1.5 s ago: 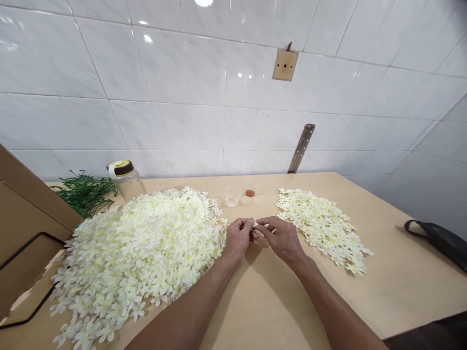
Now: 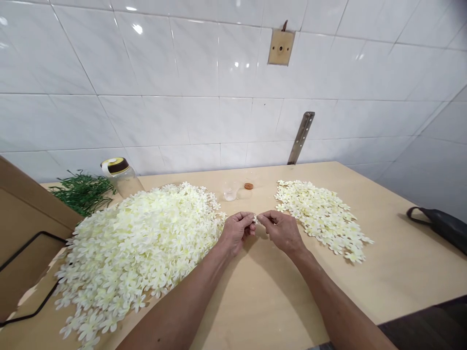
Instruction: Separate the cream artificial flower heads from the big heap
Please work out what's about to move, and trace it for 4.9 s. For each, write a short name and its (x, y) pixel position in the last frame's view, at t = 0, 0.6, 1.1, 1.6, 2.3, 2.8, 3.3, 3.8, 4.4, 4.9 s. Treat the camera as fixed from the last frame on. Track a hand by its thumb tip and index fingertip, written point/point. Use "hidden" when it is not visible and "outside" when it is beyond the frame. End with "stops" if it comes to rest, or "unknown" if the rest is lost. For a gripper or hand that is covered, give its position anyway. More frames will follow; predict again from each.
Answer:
right hand: (260, 216)/(259, 223) (260, 215)/(258, 219) (260, 214)/(260, 223) (259, 215)/(260, 224) (261, 212)/(264, 227) (277, 204)/(276, 212) (236, 201)/(232, 196) (259, 216)/(258, 213) (258, 215)/(255, 216) (259, 212)/(258, 218)

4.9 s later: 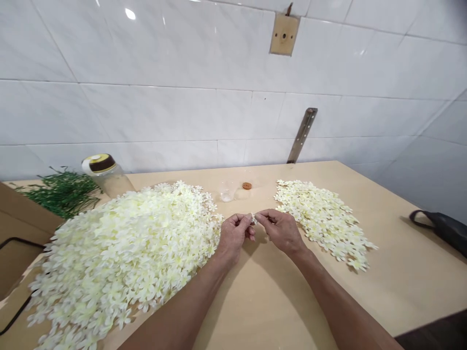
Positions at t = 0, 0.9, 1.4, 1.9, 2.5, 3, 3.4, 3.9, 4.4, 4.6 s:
right hand: (258, 215)/(256, 221) (266, 209)/(267, 217) (264, 218)/(268, 212) (263, 218)/(267, 217) (266, 215)/(267, 216) (259, 216)/(260, 220) (266, 212)/(269, 216) (263, 218)/(262, 220) (263, 220)/(261, 221) (261, 216)/(261, 219)

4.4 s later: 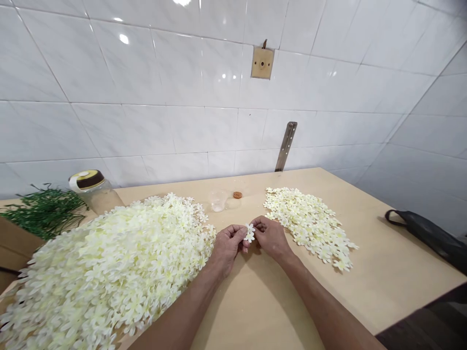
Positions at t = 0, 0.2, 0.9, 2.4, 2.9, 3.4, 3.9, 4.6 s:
small stack of cream artificial flower heads: (250, 232) (247, 231) (249, 233) (243, 232) (239, 231) (242, 228) stops
left hand: (248, 227)/(247, 232) (248, 226)/(245, 230) (250, 228)/(247, 232) (239, 227)/(240, 227) (239, 223)/(236, 225) (241, 223)/(243, 232) (244, 225)/(246, 232) (241, 222)/(244, 232)
right hand: (252, 227)/(251, 229) (251, 223)/(251, 226) (252, 225)/(250, 223) (242, 223)/(244, 226) (242, 230)/(241, 231) (244, 226)/(244, 227) stops

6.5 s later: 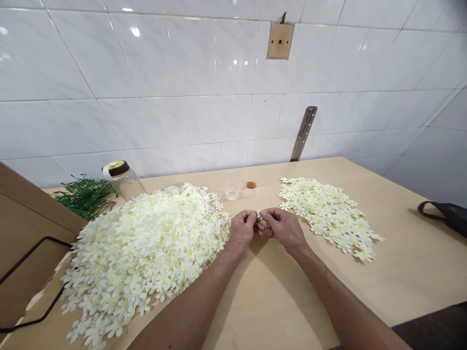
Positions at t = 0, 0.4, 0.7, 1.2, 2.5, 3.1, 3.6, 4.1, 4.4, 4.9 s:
right hand: (262, 212)/(261, 218) (262, 212)/(261, 218) (262, 215)/(263, 216) (264, 217)/(269, 227) (262, 220)/(268, 228) (269, 212)/(275, 222) (220, 196)/(234, 211) (205, 196)/(207, 197) (255, 199)/(259, 211) (257, 211)/(265, 221)

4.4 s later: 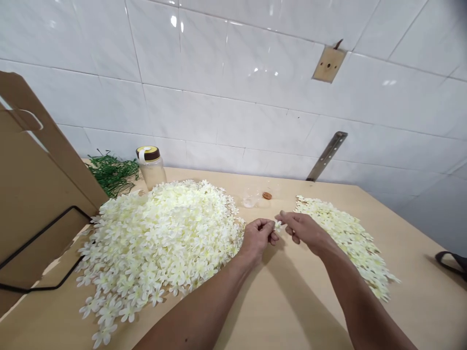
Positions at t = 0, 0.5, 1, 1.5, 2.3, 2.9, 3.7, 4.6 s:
right hand: (280, 212)/(280, 224) (279, 224)/(284, 235) (280, 226)/(285, 239) (290, 224)/(291, 237) (276, 216)/(279, 231) (284, 228)/(286, 236) (291, 212)/(290, 229) (286, 230)/(289, 238)

